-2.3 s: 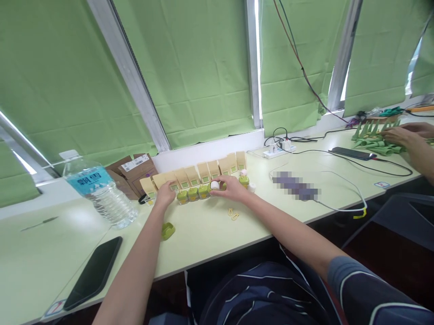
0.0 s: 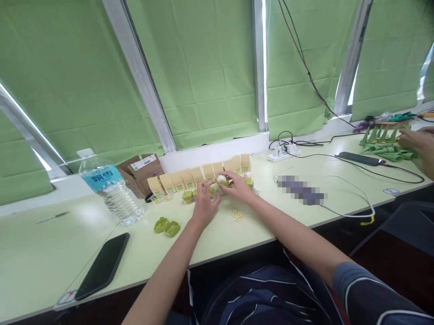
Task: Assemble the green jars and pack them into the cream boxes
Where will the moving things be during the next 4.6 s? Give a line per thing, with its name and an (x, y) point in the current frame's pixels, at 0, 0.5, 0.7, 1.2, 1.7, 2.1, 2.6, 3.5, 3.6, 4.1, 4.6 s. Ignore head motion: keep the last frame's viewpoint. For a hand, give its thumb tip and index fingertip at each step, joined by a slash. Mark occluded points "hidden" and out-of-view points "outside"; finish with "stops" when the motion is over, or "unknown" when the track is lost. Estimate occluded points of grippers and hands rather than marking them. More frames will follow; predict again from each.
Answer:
green jar with white insert: (222, 181) (221, 182) (221, 182) (221, 182) (220, 183) (220, 184) (219, 184) (216, 187) stops
right hand: (221, 186)/(219, 175) (220, 187)/(219, 175) (221, 187)/(219, 175) (220, 187)/(217, 174) (220, 186)/(216, 175) (220, 185)/(216, 176) (219, 186)/(216, 177) (218, 187)/(219, 184) (218, 188)/(218, 184) (216, 205)/(212, 185) (215, 200)/(212, 186)

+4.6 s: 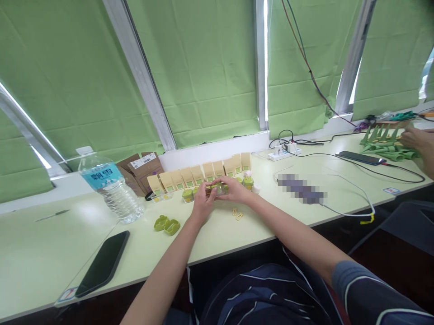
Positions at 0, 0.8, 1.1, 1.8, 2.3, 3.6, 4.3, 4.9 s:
green jar with white insert: (214, 187) (214, 188) (214, 188) (216, 186) (212, 187) (210, 187) (203, 185) (210, 188)
left hand: (216, 189)/(214, 186) (221, 192)/(213, 182) (221, 193)/(215, 183) (210, 185)/(209, 180) (217, 188)/(212, 180) (217, 191)/(210, 186) (195, 181)/(196, 185) (206, 183)/(204, 188)
right hand: (214, 198)/(211, 185) (221, 196)/(211, 183) (220, 195)/(212, 183) (218, 195)/(214, 180) (216, 196)/(209, 183) (215, 199)/(212, 181) (217, 192)/(214, 180) (216, 192)/(220, 190)

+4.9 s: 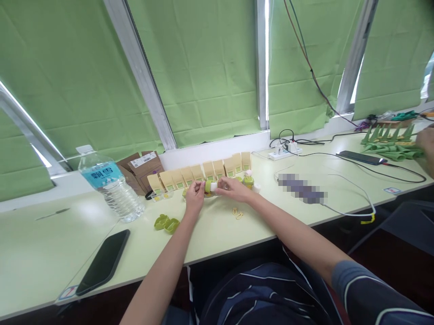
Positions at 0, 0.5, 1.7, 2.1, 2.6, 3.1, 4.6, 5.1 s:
left hand: (205, 182)/(204, 187) (208, 184)/(205, 186) (213, 188)/(207, 186) (209, 183)/(207, 186) (207, 183)/(206, 187) (212, 186)/(209, 190) stops
right hand: (216, 191)/(220, 189) (215, 191)/(218, 189) (215, 194)/(220, 188) (216, 194)/(220, 189) (216, 192)/(220, 187) (215, 194)/(220, 188) (216, 199)/(216, 184) (215, 200)/(216, 185)

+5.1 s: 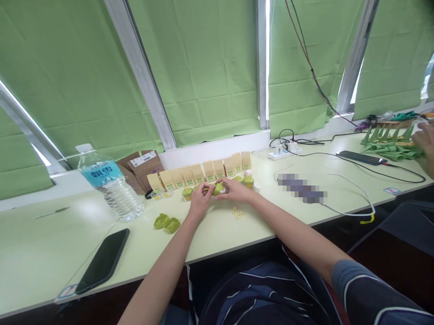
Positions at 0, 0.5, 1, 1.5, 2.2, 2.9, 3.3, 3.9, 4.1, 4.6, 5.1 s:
green jar with white insert: (218, 189) (218, 188) (220, 189) (220, 189) (221, 184) (220, 187) (220, 189) (219, 188) (217, 187) (182, 182) (176, 196)
left hand: (215, 186)/(212, 190) (214, 185)/(211, 189) (216, 186)/(213, 191) (218, 188)/(216, 190) (224, 194)/(218, 183) (219, 196)/(220, 182) (214, 196)/(219, 183) (216, 195)/(219, 182) (219, 190)/(219, 182) (187, 181)/(184, 177) (176, 197)/(178, 193)
right hand: (215, 199)/(216, 185) (215, 200)/(216, 184) (215, 200)/(216, 186) (216, 202)/(213, 186) (218, 180)/(217, 176) (217, 205)/(211, 177) (217, 201)/(210, 180) (218, 200)/(212, 178) (218, 199)/(211, 178) (215, 196)/(213, 176) (216, 193)/(213, 183)

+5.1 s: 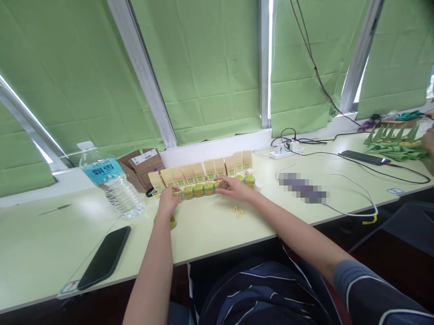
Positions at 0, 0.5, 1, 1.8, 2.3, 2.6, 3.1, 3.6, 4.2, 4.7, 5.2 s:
green jar lid: (161, 218) (161, 218) (161, 218) (161, 218) (161, 218) (161, 218) (161, 212) (161, 208) (217, 178) (220, 184) (222, 181)
small yellow clip: (237, 209) (237, 209) (237, 209) (237, 209) hidden hidden hidden (229, 197) (223, 180) hidden hidden
left hand: (176, 195)/(179, 191) (172, 200)/(175, 191) (170, 200)/(171, 188) (179, 181)/(177, 172) (216, 195)/(216, 189) (221, 203)/(223, 196) (182, 192)/(183, 192) (158, 205)/(156, 206) (213, 178)/(212, 176) (220, 181)/(219, 181) (220, 182)/(219, 176)
right hand: (217, 191)/(214, 181) (217, 191)/(214, 185) (220, 189)/(217, 186) (232, 210)/(232, 205) (237, 216)/(234, 208) (234, 213)/(233, 207) (233, 211)/(233, 206) (232, 210)/(233, 203) (221, 182)/(222, 181) (221, 184)/(220, 181) (223, 180)/(222, 180)

